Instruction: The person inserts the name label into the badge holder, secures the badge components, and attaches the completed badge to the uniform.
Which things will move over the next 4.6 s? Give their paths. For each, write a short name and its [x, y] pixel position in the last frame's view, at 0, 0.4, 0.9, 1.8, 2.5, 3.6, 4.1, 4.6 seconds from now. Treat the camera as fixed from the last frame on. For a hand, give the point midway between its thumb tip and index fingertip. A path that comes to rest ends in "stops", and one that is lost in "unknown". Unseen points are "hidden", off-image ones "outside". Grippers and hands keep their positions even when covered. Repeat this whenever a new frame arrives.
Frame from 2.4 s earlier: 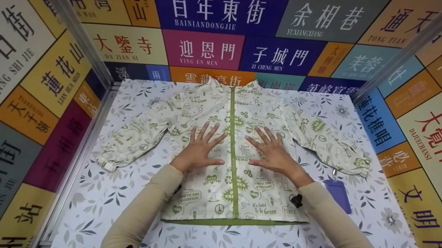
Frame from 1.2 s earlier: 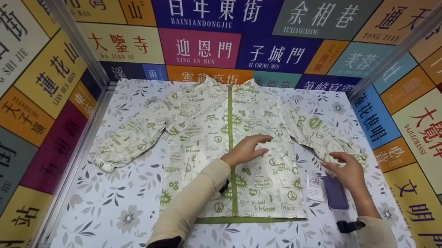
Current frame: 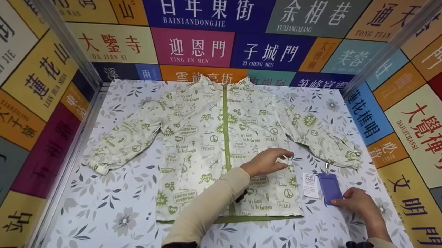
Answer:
blue plastic badge holder: [331, 189] [331, 189] [333, 189] [333, 189] [304, 164] [246, 145] [230, 141] [227, 140]
metal badge clip with clear strap: [327, 165] [327, 166] [327, 166] [327, 166] [298, 141] [240, 122] [227, 117] [224, 116]
left hand: [295, 157] [294, 157] [294, 158] [291, 155] [281, 147] [241, 130] [227, 126] [224, 126]
right hand: [342, 197] [341, 198] [345, 196] [347, 197] [319, 171] [260, 152] [244, 150] [240, 150]

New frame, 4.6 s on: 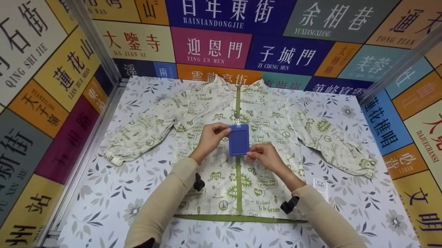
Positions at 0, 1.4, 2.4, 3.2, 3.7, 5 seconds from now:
metal badge clip with clear strap: [238, 116] [237, 117] [248, 121] [249, 123] hidden hidden
left hand: [236, 126] [238, 128] [242, 131] stops
right hand: [251, 150] [256, 137] [253, 125] stops

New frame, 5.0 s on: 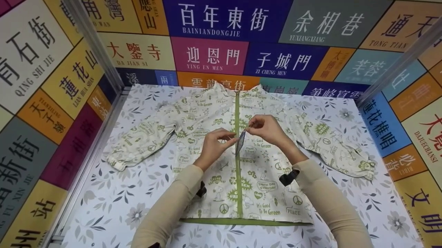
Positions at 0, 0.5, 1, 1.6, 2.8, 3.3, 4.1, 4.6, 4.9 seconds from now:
blue plastic badge holder: [240, 143] [237, 143] [234, 144] [232, 146] [236, 140] [234, 139] [234, 137] [231, 139] [230, 138]
left hand: [243, 134] [243, 127] [245, 129] [244, 129] [241, 124] [239, 128] [235, 128] [236, 140] [236, 141]

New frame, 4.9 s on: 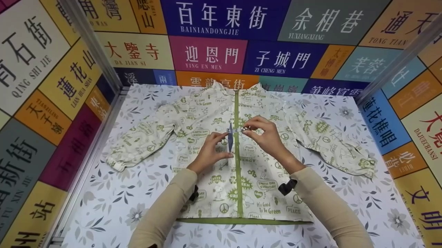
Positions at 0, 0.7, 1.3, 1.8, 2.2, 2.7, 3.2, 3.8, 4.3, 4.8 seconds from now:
blue plastic badge holder: [230, 138] [229, 138] [228, 140] [229, 140] [229, 140] [229, 140] [229, 144] [232, 148] stops
metal badge clip with clear strap: [244, 129] [251, 130] [255, 133] [256, 135] [258, 137] [262, 140] [272, 146] [267, 147] [263, 147] [263, 148]
left hand: [236, 140] [228, 140] [222, 141] [223, 140] [224, 139] [223, 139] [222, 142] [227, 146] stops
right hand: [247, 127] [253, 128] [257, 131] [257, 132] [259, 135] [264, 138] [274, 145] [268, 144] stops

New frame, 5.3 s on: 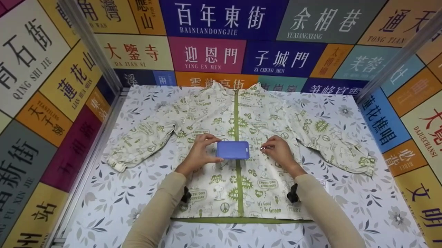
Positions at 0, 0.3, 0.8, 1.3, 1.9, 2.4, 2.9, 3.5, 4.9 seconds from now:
right hand: [265, 145] [265, 145] [268, 137] [253, 135] [250, 146] [251, 150] stops

